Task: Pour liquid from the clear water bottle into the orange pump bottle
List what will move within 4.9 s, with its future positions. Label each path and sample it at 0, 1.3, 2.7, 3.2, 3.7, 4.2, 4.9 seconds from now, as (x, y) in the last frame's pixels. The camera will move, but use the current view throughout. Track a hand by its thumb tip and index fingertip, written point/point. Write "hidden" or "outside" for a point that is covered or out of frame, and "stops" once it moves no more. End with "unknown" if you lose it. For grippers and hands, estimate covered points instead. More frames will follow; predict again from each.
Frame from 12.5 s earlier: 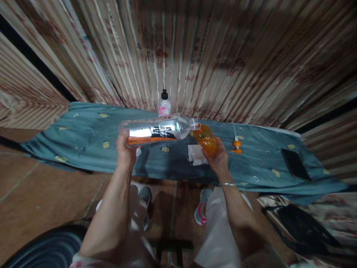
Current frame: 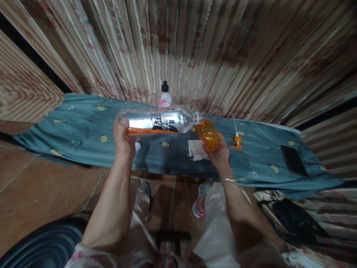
clear water bottle with silver label: (157, 122) (158, 122) (158, 122) (158, 122) (159, 121) (165, 119) (174, 115)
orange translucent pump bottle: (208, 135) (208, 134) (208, 134) (207, 134) (208, 134) (212, 133) (216, 129)
left hand: (127, 119)/(130, 117) (127, 119)/(130, 117) (128, 119)/(130, 117) (128, 118)/(130, 117) (129, 118)/(132, 115) (135, 115)/(141, 113) (143, 112)/(148, 109)
right hand: (205, 145)/(213, 134) (205, 145)/(211, 135) (205, 146)/(213, 134) (205, 145)/(211, 135) (205, 144)/(213, 134) (206, 142)/(217, 132) (207, 140)/(219, 131)

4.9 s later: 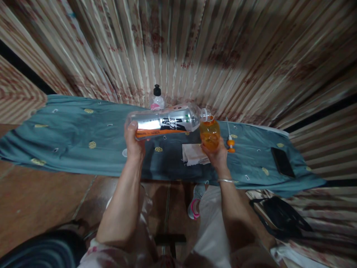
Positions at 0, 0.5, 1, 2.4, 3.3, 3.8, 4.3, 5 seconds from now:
clear water bottle with silver label: (167, 122) (171, 125) (166, 126) (158, 125) stops
orange translucent pump bottle: (210, 134) (212, 138) (209, 138) (205, 139) stops
left hand: (133, 121)/(139, 116) (138, 122)/(146, 121) (136, 123)/(141, 123) (128, 123)/(133, 117) (124, 125)/(128, 124) (125, 126)/(127, 118) stops

